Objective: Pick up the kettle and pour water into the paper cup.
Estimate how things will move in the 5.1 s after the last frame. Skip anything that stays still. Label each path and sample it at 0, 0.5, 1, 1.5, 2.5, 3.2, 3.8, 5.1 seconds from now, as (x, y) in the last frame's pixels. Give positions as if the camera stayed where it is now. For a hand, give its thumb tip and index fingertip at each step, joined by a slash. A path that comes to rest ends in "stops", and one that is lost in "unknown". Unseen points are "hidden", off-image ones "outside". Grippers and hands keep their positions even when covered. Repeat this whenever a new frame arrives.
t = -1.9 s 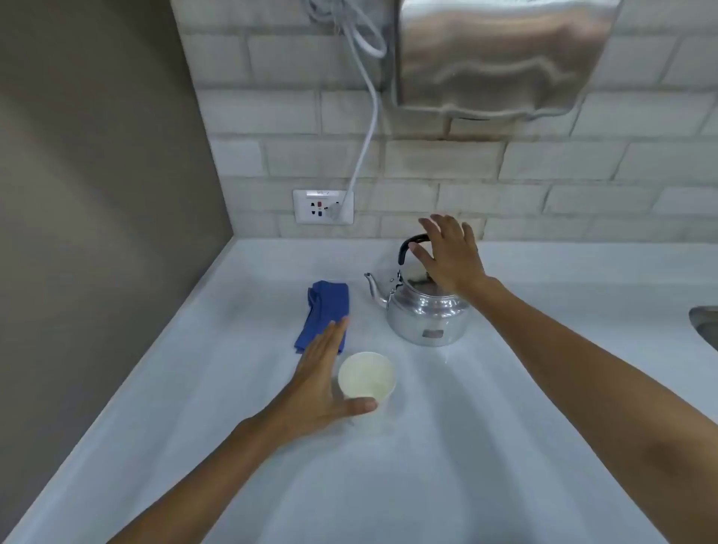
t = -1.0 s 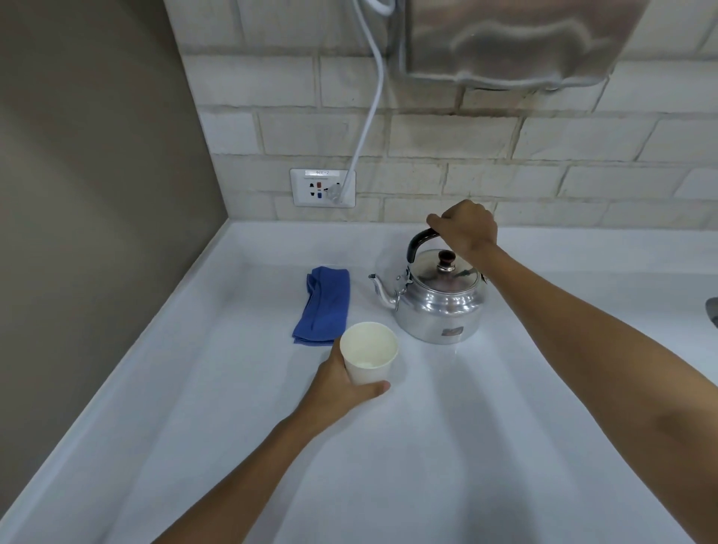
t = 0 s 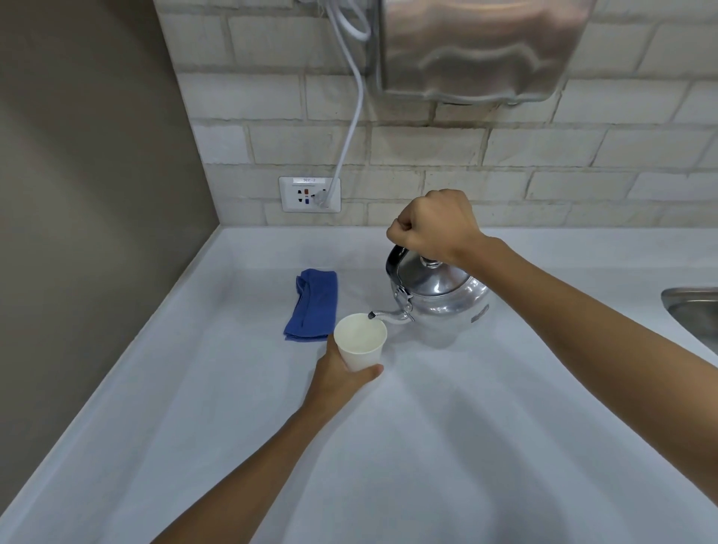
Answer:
silver kettle with black handle: (439, 290) (440, 281) (443, 271) (447, 268) (456, 259) (461, 257) (457, 267) (423, 292)
right hand: (406, 225)/(427, 228) (401, 217)/(421, 226) (402, 212)/(419, 217) (404, 211)/(421, 216) (409, 202)/(430, 208) (415, 197)/(434, 204) (412, 206)/(433, 212) (423, 216)/(429, 232)

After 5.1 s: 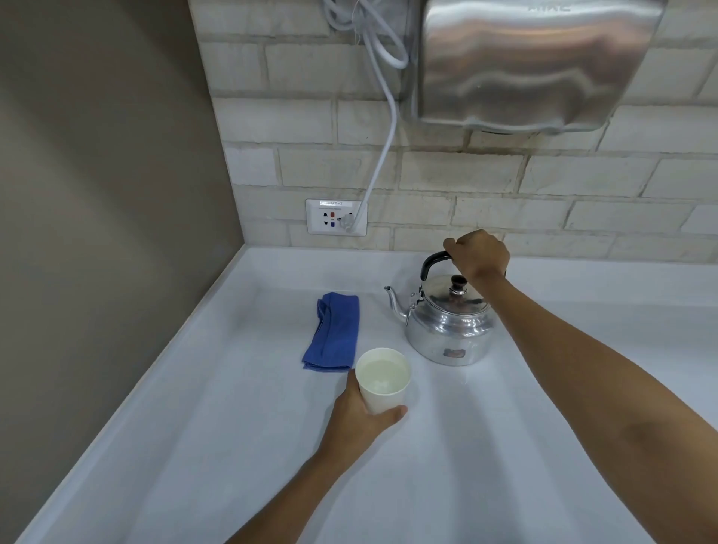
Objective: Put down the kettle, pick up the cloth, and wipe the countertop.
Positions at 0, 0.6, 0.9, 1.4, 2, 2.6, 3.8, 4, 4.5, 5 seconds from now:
blue cloth: (334, 332) (334, 332) (338, 332) (353, 354) (302, 427) (280, 482) (377, 529) (377, 520) (459, 430) (501, 409)
left hand: (407, 408)/(371, 364) (333, 407)/(326, 348) (345, 320)/(333, 297) (375, 361)/(380, 334) (321, 418)/(323, 398) (300, 461)/(297, 424) (324, 426)/(317, 391) (310, 418)/(296, 386) stops
right hand: (454, 245)/(460, 263) (428, 385)/(435, 358) (423, 404)/(433, 374) (422, 404)/(431, 377) (424, 406)/(434, 380) (424, 407)/(434, 381) (389, 472)/(395, 447) outside/(373, 486) (447, 425)/(454, 382) (491, 402)/(494, 369)

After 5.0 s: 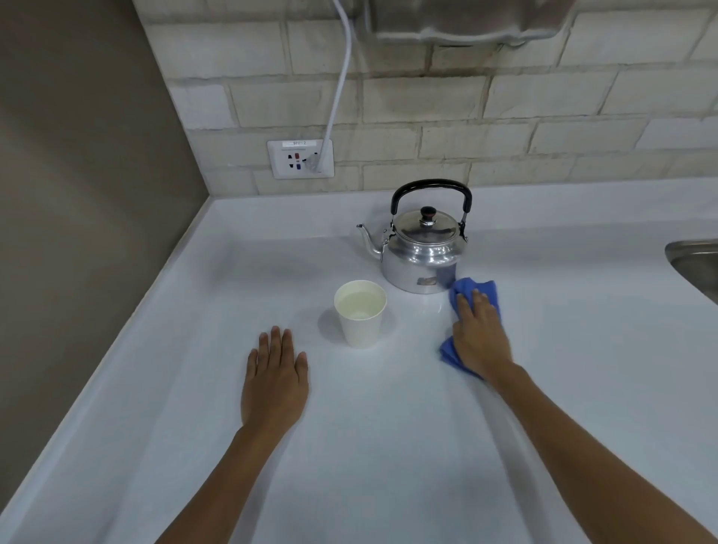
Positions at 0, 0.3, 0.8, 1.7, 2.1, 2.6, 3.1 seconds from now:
blue cloth: (471, 325) (440, 371) (385, 418) (282, 385) (306, 365) (316, 288) (323, 272)
left hand: (298, 353)/(280, 325) (298, 354)/(280, 326) (297, 352)/(280, 325) (307, 367)/(282, 353) (316, 348)/(315, 339) (333, 292)/(328, 278) (338, 266)/(335, 247)
right hand: (461, 320)/(464, 291) (444, 372)/(437, 351) (367, 444)/(374, 391) (414, 332)/(414, 306) stops

